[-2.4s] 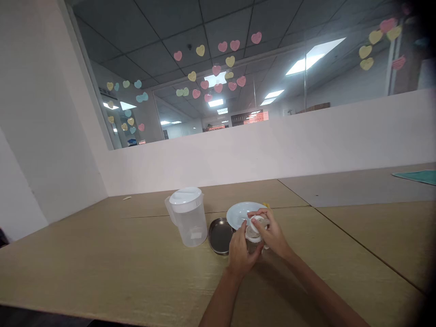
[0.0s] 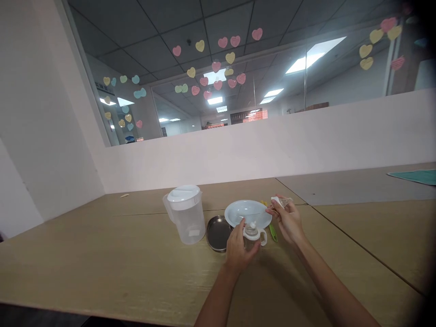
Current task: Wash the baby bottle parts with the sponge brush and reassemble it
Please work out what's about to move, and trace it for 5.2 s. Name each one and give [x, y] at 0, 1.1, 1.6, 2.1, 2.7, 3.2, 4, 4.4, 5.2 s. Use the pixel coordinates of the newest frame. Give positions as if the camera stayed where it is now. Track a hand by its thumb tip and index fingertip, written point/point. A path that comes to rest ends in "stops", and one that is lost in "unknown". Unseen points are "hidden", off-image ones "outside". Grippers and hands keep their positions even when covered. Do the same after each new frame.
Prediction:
clear plastic pitcher with white lid: [186, 215] [186, 215] [186, 215] [187, 212] [187, 211] [190, 208] [208, 208] [212, 209] [217, 210]
white screw collar ring: [277, 203] [259, 214] [261, 215] [264, 216] [263, 216] [264, 218] [261, 218] [264, 216] hidden
clear dome bottle cap: [285, 202] [262, 210] hidden hidden hidden hidden hidden hidden hidden
left hand: [258, 242]/[245, 219] [258, 243]/[248, 221] [258, 243]/[246, 221] [204, 225]/[185, 221] [201, 221]/[174, 220] [199, 222]/[176, 217] [208, 225]/[202, 213] [209, 226]/[209, 215] [213, 228]/[200, 220]
right hand: [273, 201]/[277, 196] [254, 215]/[255, 210] [258, 217]/[260, 211] [265, 218]/[263, 217] [262, 217]/[259, 211] [264, 218]/[263, 210] [258, 219]/[261, 208] [262, 214]/[262, 210] [286, 214]/[286, 214]

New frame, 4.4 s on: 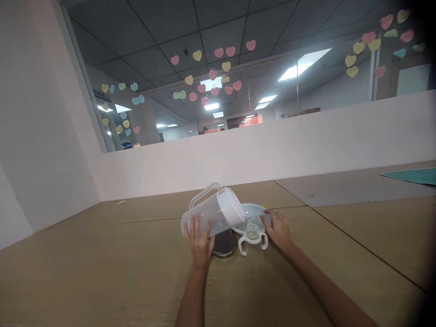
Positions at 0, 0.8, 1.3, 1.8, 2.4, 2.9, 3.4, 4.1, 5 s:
clear plastic pitcher with white lid: [213, 213] [218, 214] [199, 210] [185, 215] [187, 217] [186, 221] stops
yellow sponge brush with green handle: [266, 208] [266, 208] [266, 208] [273, 207] [282, 207] [283, 205] [279, 205] [276, 205] [260, 204]
white screw collar ring: [266, 219] hidden hidden hidden hidden hidden hidden [253, 226] [253, 226]
left hand: [211, 231]/[211, 219] [215, 233]/[202, 224] [210, 227]/[182, 220] [202, 226]/[173, 227] [204, 226]/[176, 225] [246, 225]/[246, 227] [253, 228]/[249, 223] [243, 220]/[238, 216] [230, 222]/[227, 222]
right hand: [264, 217]/[264, 213] [288, 216]/[287, 216] [275, 225]/[274, 226] [271, 228]/[273, 232] [283, 220]/[283, 220] [285, 219]/[283, 219] [283, 218]/[280, 219] [283, 218]/[279, 219] [278, 209]/[275, 218]

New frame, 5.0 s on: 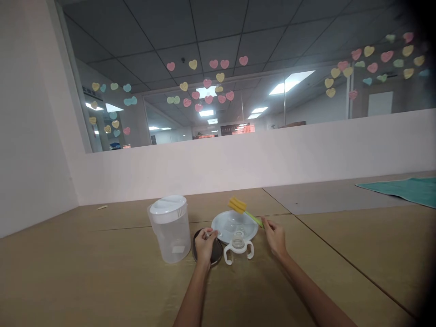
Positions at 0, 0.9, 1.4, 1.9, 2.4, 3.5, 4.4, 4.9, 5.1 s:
yellow sponge brush with green handle: [245, 212] [238, 233] [236, 217] [235, 223] [243, 217] [237, 222] [230, 236] [235, 219] [237, 219]
clear dome bottle cap: hidden hidden hidden hidden hidden [211, 231] [211, 234] [201, 232] [205, 235]
translucent silicone nipple: [210, 233] [210, 226] [214, 222] [215, 223] [203, 224] hidden hidden hidden hidden
left hand: [216, 230]/[213, 230] [216, 228]/[215, 226] [217, 228]/[217, 224] [218, 228]/[218, 226] [204, 229]/[202, 227] [219, 233]/[222, 233] [213, 231]/[209, 222] [205, 232]/[196, 221] [205, 238]/[202, 224]
right hand: [263, 218]/[260, 227] [253, 226]/[257, 238] [251, 222]/[252, 227] [251, 225]/[252, 230] [258, 223]/[257, 225] [253, 225]/[251, 226] [247, 233]/[246, 237] [254, 224]/[253, 225] [255, 223]/[253, 224]

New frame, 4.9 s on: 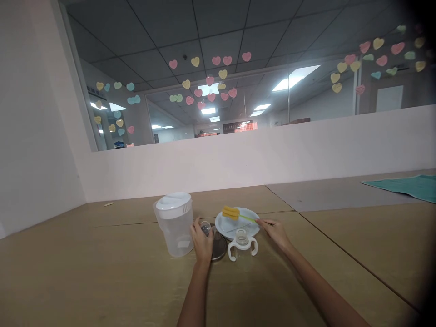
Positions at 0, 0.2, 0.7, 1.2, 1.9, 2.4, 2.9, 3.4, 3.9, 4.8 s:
yellow sponge brush with green handle: [239, 215] [241, 215] [248, 222] [258, 213] [257, 214] [259, 212] [260, 212] [261, 213] [258, 211] [248, 220]
small clear straw: hidden hidden hidden hidden hidden hidden [244, 217] [241, 212] [222, 209] [212, 237]
left hand: [209, 228]/[200, 217] [209, 234]/[206, 221] [209, 237]/[209, 231] [215, 228]/[219, 224] [242, 228]/[239, 227] unknown
right hand: [257, 220]/[256, 221] [258, 219]/[257, 220] [266, 214]/[268, 215] [290, 209]/[282, 214] [288, 211]/[282, 215] [289, 212]/[284, 215] [291, 213]/[287, 215] [291, 212]/[286, 216] [285, 210]/[279, 211] [275, 209]/[268, 214]

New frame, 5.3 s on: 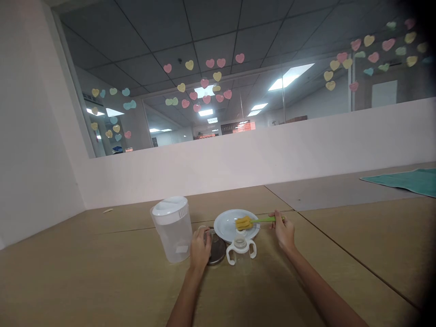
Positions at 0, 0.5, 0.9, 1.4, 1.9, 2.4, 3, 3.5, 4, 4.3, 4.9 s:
baby bottle with white handles: [241, 250] [241, 250] [241, 250] [241, 250] [241, 250] [241, 250] [247, 250] [250, 254] [219, 240] [216, 239] [217, 231]
yellow sponge brush with green handle: [253, 222] [257, 220] [254, 218] [249, 223] [247, 221] [249, 223] [249, 222] [252, 218] [249, 227] [243, 227] [245, 223]
white screw collar ring: [239, 232] [240, 230] [232, 219] [229, 225] [218, 224] [205, 243] [203, 248] stops
left hand: [208, 233]/[211, 230] [243, 225]/[241, 227] [232, 225]/[233, 223] [229, 231]/[224, 219] [220, 230]/[215, 220] [206, 246]/[206, 237] [249, 258]/[243, 238] [258, 270]/[248, 248] [225, 245]/[217, 231] [218, 244]/[217, 230] [214, 238]/[219, 222]
right hand: [276, 209]/[269, 216] [281, 210]/[274, 216] [283, 210]/[278, 216] [269, 213]/[267, 218] [270, 215]/[268, 217] [273, 216]/[270, 218] [274, 215]/[272, 217] [275, 212]/[274, 216] [270, 209]/[267, 216] [267, 211]/[263, 218] [271, 210]/[267, 217]

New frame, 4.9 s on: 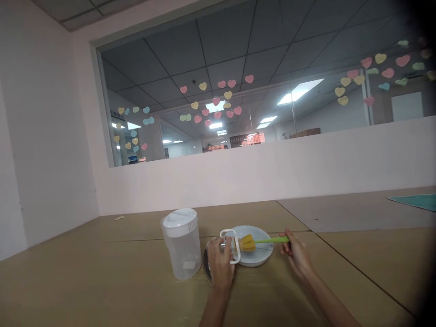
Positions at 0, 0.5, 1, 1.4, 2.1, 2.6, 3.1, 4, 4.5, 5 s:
baby bottle with white handles: [227, 247] [224, 254] [255, 275] stops
yellow sponge brush with green handle: [258, 242] [276, 234] [279, 249] [276, 260] hidden hidden hidden hidden hidden hidden
translucent silicone nipple: [217, 275] [217, 275] [217, 275] hidden hidden [219, 247] [213, 234] [242, 251] [239, 251] [239, 253]
thin wire straw brush: [251, 248] [251, 248] [251, 248] [251, 248] [251, 248] [254, 247] [255, 246] [243, 241] [238, 233] [236, 236]
left hand: [223, 255]/[230, 238] [233, 259]/[223, 246] [266, 292]/[257, 266] [240, 269]/[239, 263] [228, 260]/[225, 261] [219, 256]/[222, 250] [218, 239]/[218, 236] [242, 255]/[247, 257] [240, 253]/[244, 258] [240, 252]/[244, 254]
right hand: [285, 229]/[282, 236] [304, 237]/[301, 239] [282, 248]/[282, 250] [280, 251]/[278, 258] [266, 248]/[266, 256] [266, 247]/[265, 254] [269, 245]/[266, 244] [238, 230]/[241, 240] [234, 217]/[240, 234] [231, 222]/[240, 239]

